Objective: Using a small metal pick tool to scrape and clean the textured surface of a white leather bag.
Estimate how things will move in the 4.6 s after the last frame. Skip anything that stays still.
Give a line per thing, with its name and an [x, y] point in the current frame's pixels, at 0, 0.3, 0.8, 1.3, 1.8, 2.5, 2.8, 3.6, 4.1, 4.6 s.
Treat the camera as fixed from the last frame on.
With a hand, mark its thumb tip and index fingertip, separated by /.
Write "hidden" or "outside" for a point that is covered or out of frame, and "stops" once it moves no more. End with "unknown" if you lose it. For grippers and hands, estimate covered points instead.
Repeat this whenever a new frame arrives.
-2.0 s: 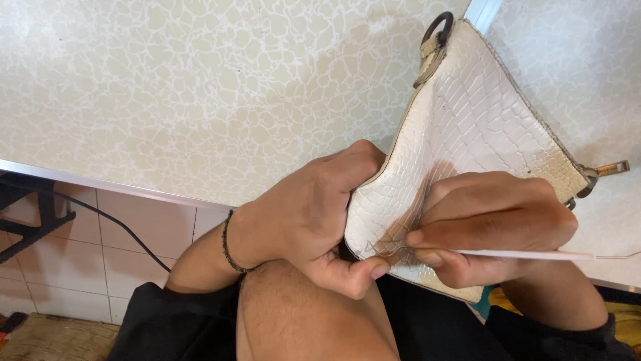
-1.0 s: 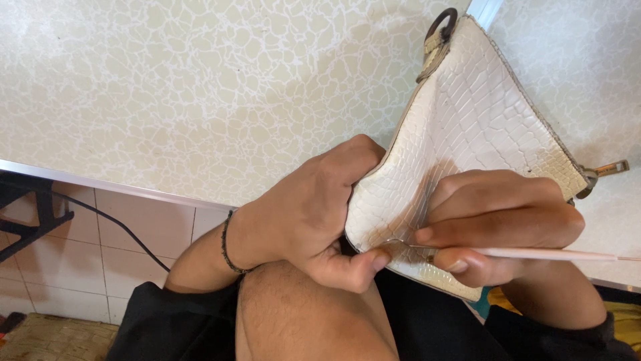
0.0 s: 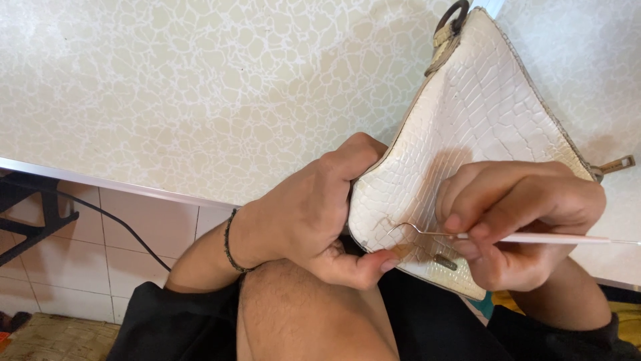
white-handled metal pick tool: [526, 238] [511, 236] [504, 241] [504, 239] [503, 239] [513, 228] [508, 222] stops
left hand: [394, 267]/[396, 172] [390, 264]/[390, 170] [388, 264]/[386, 175] [388, 265]/[389, 170] [388, 265]/[391, 173] [388, 265]/[389, 165] [389, 263]/[383, 176] [387, 266]/[387, 169] [388, 264]/[384, 169] [390, 263]/[383, 175]
right hand: [460, 241]/[472, 237] [452, 252]/[459, 237] [447, 250]/[461, 246] [446, 250]/[460, 242] [446, 251]/[459, 241] [448, 243]/[463, 242] [445, 234]/[454, 236] [446, 241]/[454, 238] [446, 247]/[454, 239] [447, 247]/[456, 239]

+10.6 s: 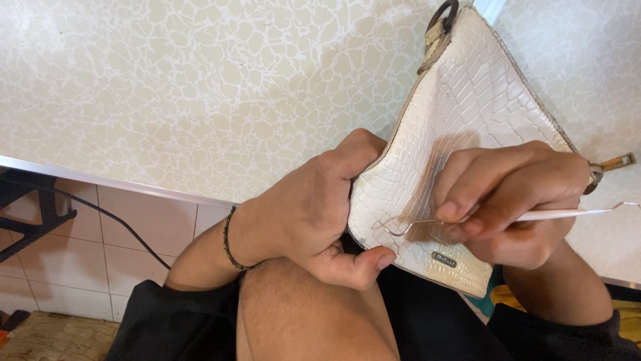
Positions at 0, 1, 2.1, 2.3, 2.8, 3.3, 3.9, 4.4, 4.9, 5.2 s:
white-handled metal pick tool: [513, 216] [525, 204] [510, 212] [515, 208] [518, 253] [513, 264] stops
left hand: [390, 264]/[384, 181] [390, 260]/[392, 167] [386, 259]/[385, 160] [392, 258]/[398, 161] [399, 261]/[397, 161] [394, 260]/[392, 168] stops
right hand: [448, 228]/[470, 230] [452, 211]/[470, 206] [436, 222]/[454, 217] [466, 192]/[448, 164] [451, 244]/[443, 230] [440, 255]/[425, 241] [438, 248]/[421, 238] stops

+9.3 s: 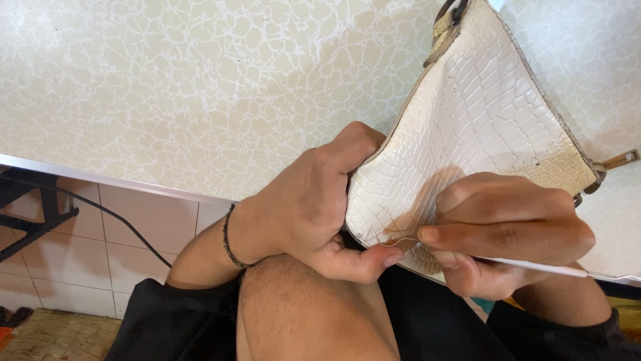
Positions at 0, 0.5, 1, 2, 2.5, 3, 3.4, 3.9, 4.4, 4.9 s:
right hand: [437, 252]/[424, 236] [439, 253]/[425, 235] [435, 250]/[423, 236] [435, 251]/[421, 239] [437, 248]/[426, 235] [436, 249]/[422, 237] [446, 244]/[428, 234] [445, 240]/[426, 226] stops

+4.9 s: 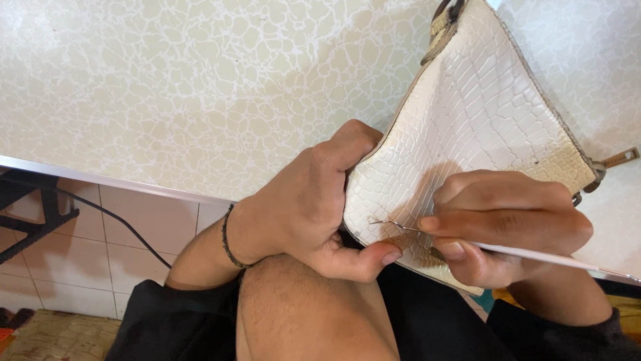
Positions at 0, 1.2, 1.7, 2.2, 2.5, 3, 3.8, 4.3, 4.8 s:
white crocodile-textured leather bag: [471, 138] [479, 144] [481, 155] [480, 153] stops
white-handled metal pick tool: [513, 251] [522, 256] [526, 259] [525, 258] [526, 260] [520, 272] stops
right hand: [443, 236]/[426, 221] [446, 243]/[430, 226] [448, 245]/[430, 229] [444, 244]/[430, 228] [447, 246]/[430, 234] [435, 251]/[426, 240] [432, 249]/[426, 240] [432, 253]/[426, 241] [434, 255]/[424, 244]

